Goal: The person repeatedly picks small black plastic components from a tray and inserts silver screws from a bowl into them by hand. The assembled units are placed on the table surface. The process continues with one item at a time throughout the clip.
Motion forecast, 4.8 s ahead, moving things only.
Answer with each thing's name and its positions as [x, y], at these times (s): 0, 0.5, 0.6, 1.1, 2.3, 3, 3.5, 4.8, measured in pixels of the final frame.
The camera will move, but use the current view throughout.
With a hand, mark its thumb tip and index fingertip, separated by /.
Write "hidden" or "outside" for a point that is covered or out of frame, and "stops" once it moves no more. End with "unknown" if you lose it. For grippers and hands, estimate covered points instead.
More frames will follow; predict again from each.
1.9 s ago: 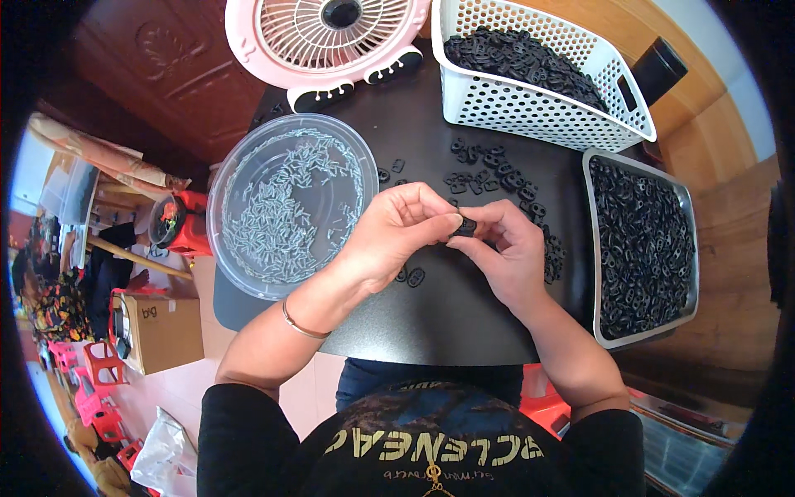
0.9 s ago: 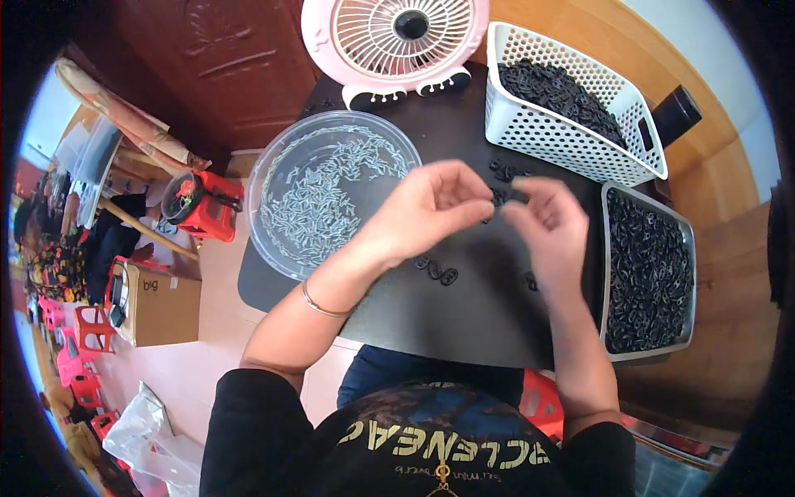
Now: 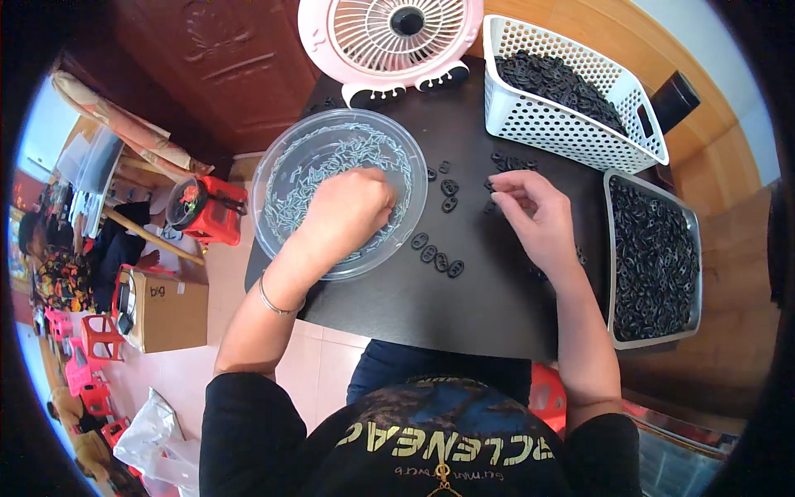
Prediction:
small black plastic insert: [491, 186] hidden hidden hidden [506, 213] [518, 214] [508, 219] [501, 216]
left hand: [381, 209]/[381, 205] [393, 202]/[391, 195] [412, 201]/[408, 194] [495, 210]/[495, 199] [491, 213]/[488, 194] [494, 209]/[496, 207] [496, 217]/[496, 218] [491, 208]/[485, 228]
right hand: [502, 196]/[501, 176] [473, 209]/[464, 198] [473, 208]/[463, 197] [506, 232]/[503, 221] [512, 218]/[512, 209] [520, 221]/[522, 213] [512, 225]/[513, 217] [505, 221]/[507, 214]

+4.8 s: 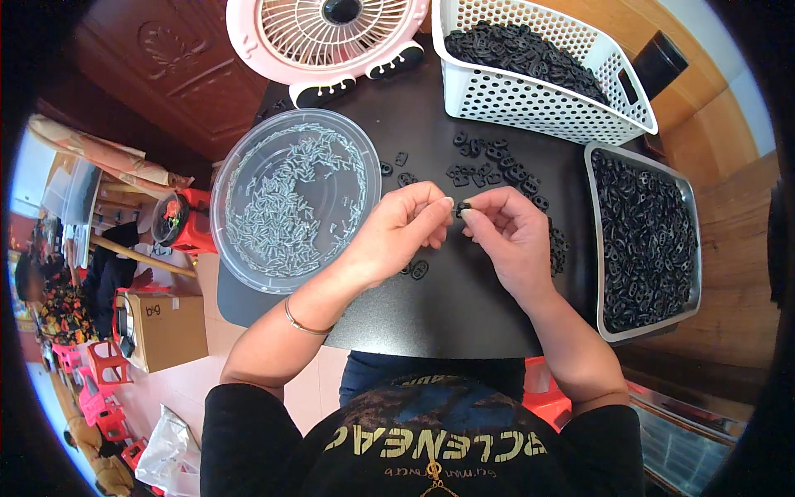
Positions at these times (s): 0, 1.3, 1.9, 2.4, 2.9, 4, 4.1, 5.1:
black oval plastic shell: hidden hidden [414, 184] [423, 202] [432, 221] [455, 203] [456, 202] [461, 208]
small black plastic insert: [463, 209] [464, 207] [488, 193] [482, 200] [480, 201] [473, 207] [473, 208] [470, 214]
small silver spring: [455, 207] [457, 207] hidden hidden [470, 202] [466, 208] [466, 208] hidden
left hand: [450, 202]/[446, 224] [451, 209]/[451, 214] [413, 199]/[419, 165] [413, 216]/[426, 192] [422, 222]/[433, 207] [445, 209]/[443, 194] [448, 212]/[446, 195] [454, 219]/[454, 206]
right hand: [468, 215]/[470, 206] [470, 213]/[470, 205] [496, 195]/[489, 182] [489, 198]/[480, 190] [476, 208]/[477, 196] [474, 216]/[474, 199] [472, 216]/[474, 199] [472, 217]/[480, 208]

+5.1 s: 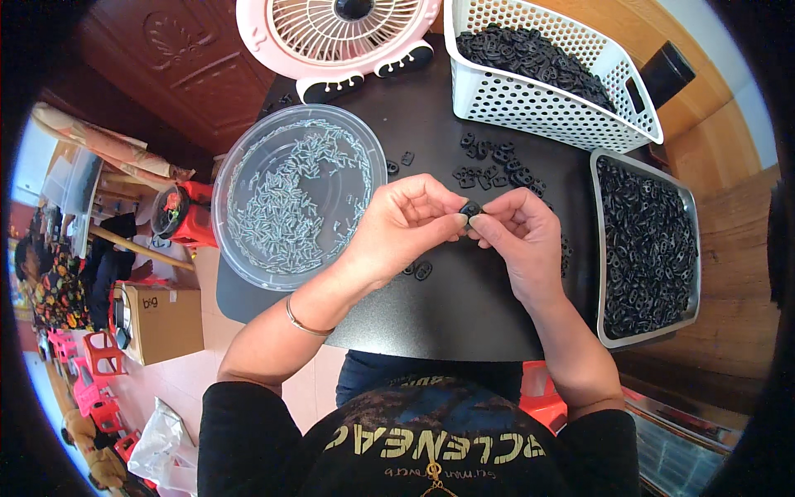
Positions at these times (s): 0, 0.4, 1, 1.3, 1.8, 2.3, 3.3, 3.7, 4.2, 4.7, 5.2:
black oval plastic shell: [470, 210] [472, 213] [470, 222] [473, 227] [471, 216] hidden hidden hidden hidden hidden hidden
left hand: [461, 221]/[461, 208] [456, 213]/[461, 205] [459, 216]/[452, 212] [459, 222]/[451, 219] [455, 214]/[450, 208] [329, 187]/[335, 177] [360, 189]/[357, 182] [449, 187]/[450, 178] [446, 194]/[445, 182] [444, 191]/[447, 182] [453, 200]/[451, 193]
right hand: [479, 220]/[487, 211] [471, 229]/[482, 196] [460, 241]/[466, 208] [460, 240]/[467, 214] [459, 228]/[467, 198] [512, 93]/[530, 65] [453, 216]/[443, 200] [473, 215]/[469, 192] [478, 205]/[471, 197] [474, 210]/[475, 199] [481, 206]/[476, 186]

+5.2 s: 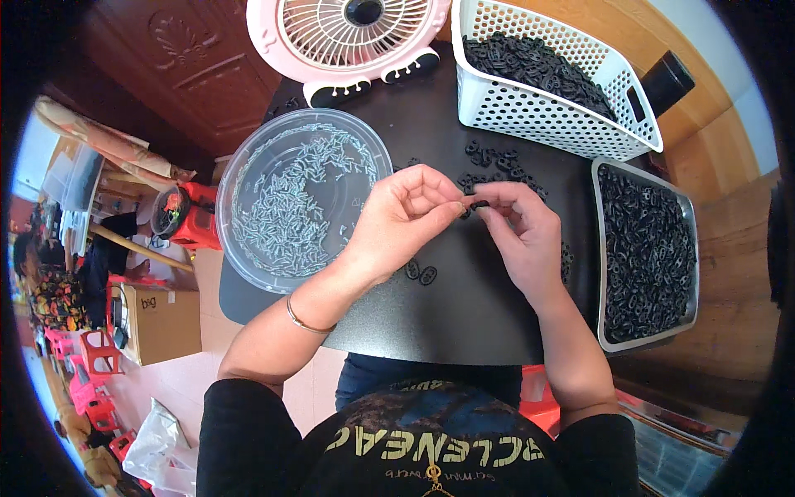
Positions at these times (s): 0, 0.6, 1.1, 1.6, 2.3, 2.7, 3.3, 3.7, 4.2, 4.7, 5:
small black plastic insert: [479, 204] [479, 210] [477, 211] [473, 215] [476, 207] [476, 206] [473, 209] [472, 208] [489, 196] stops
small silver spring: hidden [468, 210] [467, 211] [465, 216] [465, 201] [465, 203] [466, 211] [468, 208] [476, 201] [485, 193] [485, 194]
left hand: [458, 207]/[456, 199] [460, 218]/[458, 197] [461, 222]/[457, 195] [459, 223]/[454, 195] [459, 203]/[454, 218] [460, 206]/[455, 219] [457, 218]/[454, 217] [457, 213]/[456, 204] [453, 236]/[470, 208] [459, 234]/[468, 213] [442, 231]/[457, 216]
right hand: [485, 212]/[480, 193] [488, 215]/[484, 193] [485, 215]/[485, 190] [481, 219]/[482, 195] [481, 213]/[488, 186] [480, 213]/[485, 186] [479, 214]/[486, 192] [480, 210]/[483, 189] [498, 196]/[489, 178] [493, 199]/[493, 183] [489, 200]/[491, 183]

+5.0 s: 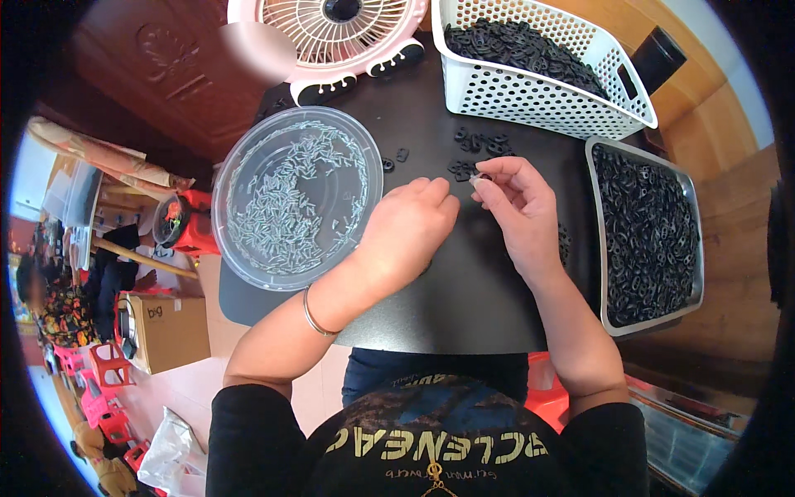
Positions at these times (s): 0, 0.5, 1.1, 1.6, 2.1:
small black plastic insert: [483, 178] [475, 185] stops
left hand: [435, 220]/[449, 204] [452, 194]/[450, 178] [446, 184]/[456, 163] [446, 189]/[450, 169] [448, 192]/[452, 174]

